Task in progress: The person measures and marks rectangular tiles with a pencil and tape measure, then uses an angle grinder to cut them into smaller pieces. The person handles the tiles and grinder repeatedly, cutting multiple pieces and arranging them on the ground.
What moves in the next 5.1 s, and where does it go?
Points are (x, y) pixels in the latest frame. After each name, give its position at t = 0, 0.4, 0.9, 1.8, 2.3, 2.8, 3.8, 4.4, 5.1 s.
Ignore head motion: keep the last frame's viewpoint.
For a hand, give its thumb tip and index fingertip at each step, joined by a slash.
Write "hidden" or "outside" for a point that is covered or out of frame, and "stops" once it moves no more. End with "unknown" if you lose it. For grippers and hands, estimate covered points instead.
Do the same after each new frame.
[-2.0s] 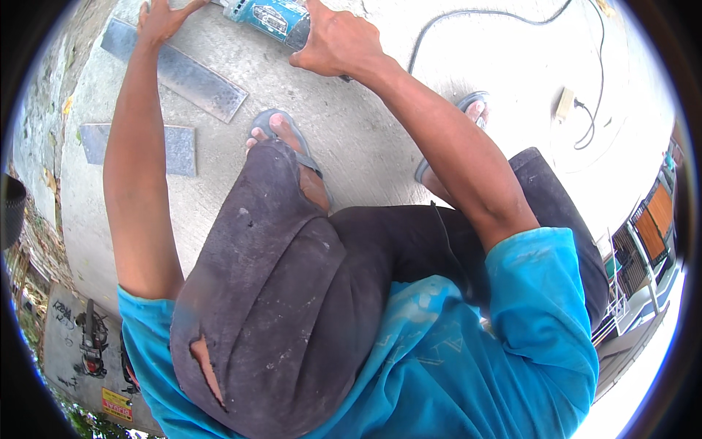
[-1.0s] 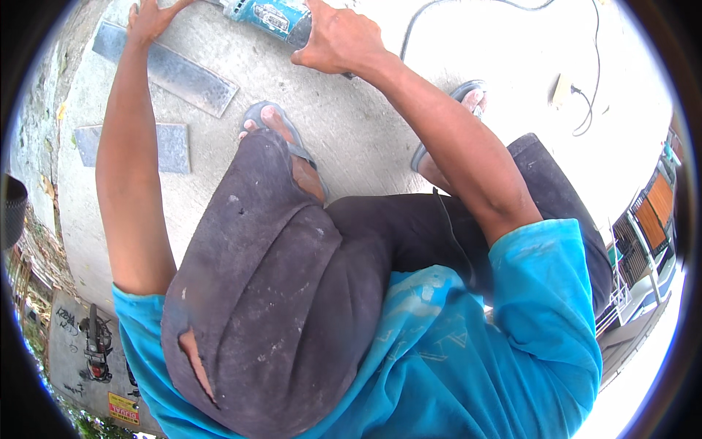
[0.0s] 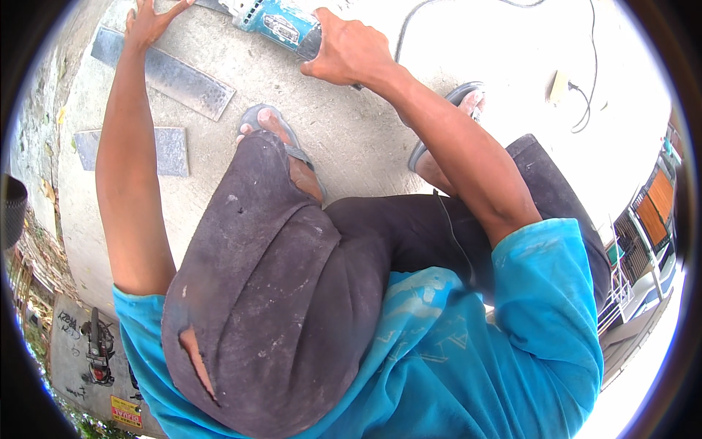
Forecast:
teal angle grinder: (283, 26) (288, 30) (293, 31) (293, 23) outside outside outside outside outside
long gray tile: (211, 4) (214, 4) (217, 4) outside outside outside hidden outside outside
right hand: (313, 64)/(327, 33) (318, 66)/(332, 35) (321, 72)/(332, 24) (322, 70)/(329, 24) (182, 6)/outside outside outside (141, 1)/outside (147, 2)/outside

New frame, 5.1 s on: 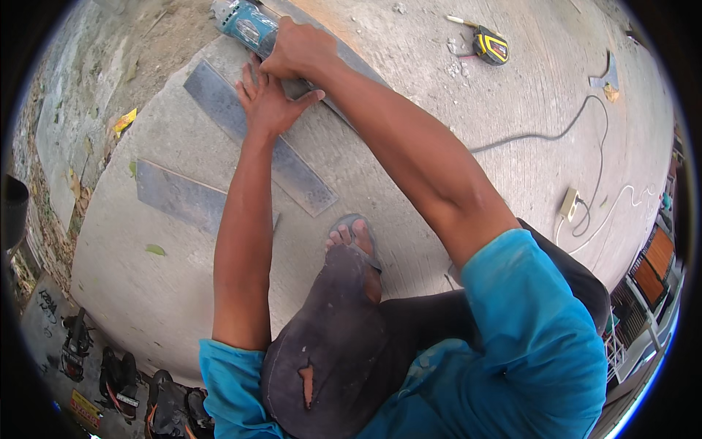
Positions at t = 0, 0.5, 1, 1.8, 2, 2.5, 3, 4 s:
teal angle grinder: (253, 29) (260, 32) (270, 40) (287, 55) (293, 58) (307, 70) (323, 83) (351, 112)
long gray tile: (308, 85) (309, 88) (304, 85) (295, 80) (292, 82) (292, 66) (292, 63) (292, 57)
right hand: (264, 64)/(287, 37) (275, 69)/(294, 41) (293, 78)/(307, 52) (308, 97)/(325, 67) (311, 102)/(330, 71) (327, 115)/(343, 84) (346, 127)/(358, 99) (378, 158)/(387, 131)

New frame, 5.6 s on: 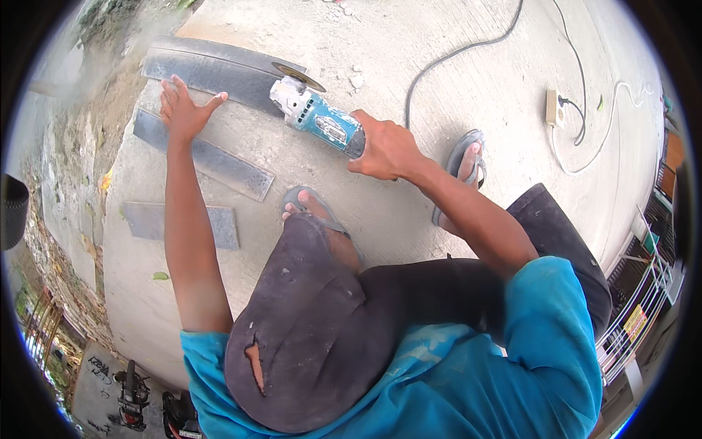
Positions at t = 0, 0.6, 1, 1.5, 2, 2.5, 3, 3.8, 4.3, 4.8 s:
teal angle grinder: (325, 121) (412, 77) (416, 70) (448, 49) (498, 35) (475, 23) outside (285, 18) (190, 66) (189, 65)
long gray tile: (215, 79) (221, 79) (221, 79) (221, 79) (221, 79) (229, 79) (219, 51) (254, 84) (236, 81) (236, 81)
narrow gray tile offcut strip: (228, 53) (239, 55) (236, 55) (226, 49) outside outside stops
left hand: (223, 92)/(178, 73) (218, 71)/(234, 42) (229, 59)/(243, 33) (230, 61)/(235, 48) (284, 33)/outside (215, 92)/(232, 55) (195, 23)/(202, 34) (242, 77)/(200, 87) (249, 113)/(221, 84) (249, 116)/(223, 90)
right hand: (355, 160)/(357, 123) (399, 130)/(406, 91) (401, 124)/(412, 89) (418, 105)/(435, 72) (455, 89)/(472, 66) (438, 77)/(450, 51) (440, 43)/(455, 19) (298, 71)/(312, 29) (222, 96)/(227, 69) (218, 96)/(225, 71)

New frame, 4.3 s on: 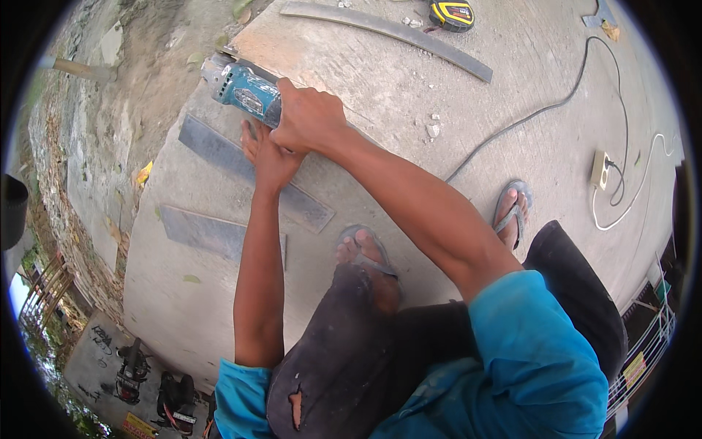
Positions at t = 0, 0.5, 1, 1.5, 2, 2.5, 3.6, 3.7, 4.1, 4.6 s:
teal angle grinder: (250, 92) (248, 89) (247, 90) (248, 91) (254, 96) (259, 101) (366, 84) (399, 89) (459, 120) (478, 157)
long gray tile: (296, 110) (296, 109) (294, 110) (295, 112) (297, 117) (302, 122) (316, 134) (320, 133) (325, 134) (326, 133)
left hand: (308, 147)/(279, 111) (307, 149)/(281, 117) (307, 147)/(277, 115) (307, 146)/(276, 115) (308, 149)/(279, 116) (303, 144)/(270, 111) (303, 149)/(275, 95) (300, 148)/(302, 93) (290, 137)/(326, 106) (287, 130)/(320, 106)
right hand: (286, 133)/(291, 102) (281, 131)/(288, 102) (278, 128)/(286, 103) (279, 129)/(287, 103) (288, 135)/(294, 107) (293, 140)/(300, 113) (363, 136)/(384, 87) (393, 121)/(410, 75) (446, 123)/(458, 88) (475, 122)/(489, 86)

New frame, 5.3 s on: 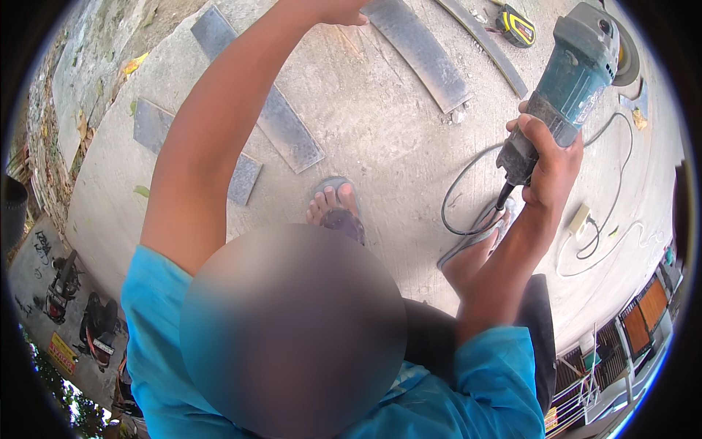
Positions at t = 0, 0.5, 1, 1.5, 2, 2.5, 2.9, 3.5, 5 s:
teal angle grinder: (570, 90) (562, 81) (581, 91) (574, 87) (527, 77) (340, 79) (313, 85) (311, 84) (321, 100)
long gray tile: (409, 38) (399, 26) stops
long gray tile: (259, 97) (258, 92) outside (274, 53) (279, 32) (271, 18) (274, 18) (274, 20) (277, 23)
left hand: (360, 13)/outside (230, 87)/(268, 66) (237, 44)/(224, 7) (267, 20)/(252, 46) (280, 1)/(251, 25) (275, 66)/(246, 16) (272, 66)/(250, 17) stops
right hand: (524, 116)/(538, 103) (519, 108)/(527, 94) (536, 119)/(549, 103) (533, 115)/(544, 102) (488, 115)/(508, 92) (356, 148)/(378, 102) (331, 148)/(349, 107) (327, 143)/(346, 105) (338, 157)/(353, 123)

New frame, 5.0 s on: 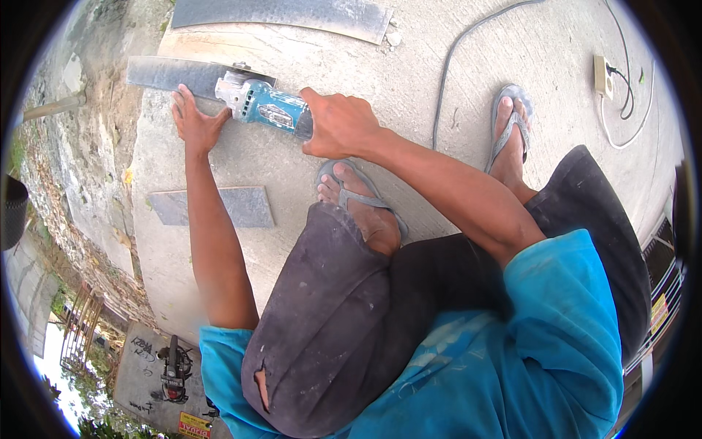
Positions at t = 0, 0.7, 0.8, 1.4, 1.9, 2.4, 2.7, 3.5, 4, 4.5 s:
teal angle grinder: (270, 109) (232, 120) (230, 123) (274, 112) (280, 113) (285, 114) (288, 113) (273, 64) outside outside
left hand: (230, 109)/(181, 85) (331, 171)/(312, 152) (333, 168)/(312, 150) (263, 121)/(234, 101) (262, 122)/(236, 104) (260, 126)/(236, 106) (261, 125)/(237, 103) (344, 148)/(318, 120) (257, 123)/(229, 122) (265, 80)/(215, 110)
right hand: (314, 145)/(312, 107) (282, 162)/(278, 119) (280, 165)/(275, 117) (317, 152)/(313, 107) (321, 150)/(318, 109) (325, 148)/(325, 115) (326, 151)/(320, 109) (299, 124)/(312, 67) outside outside

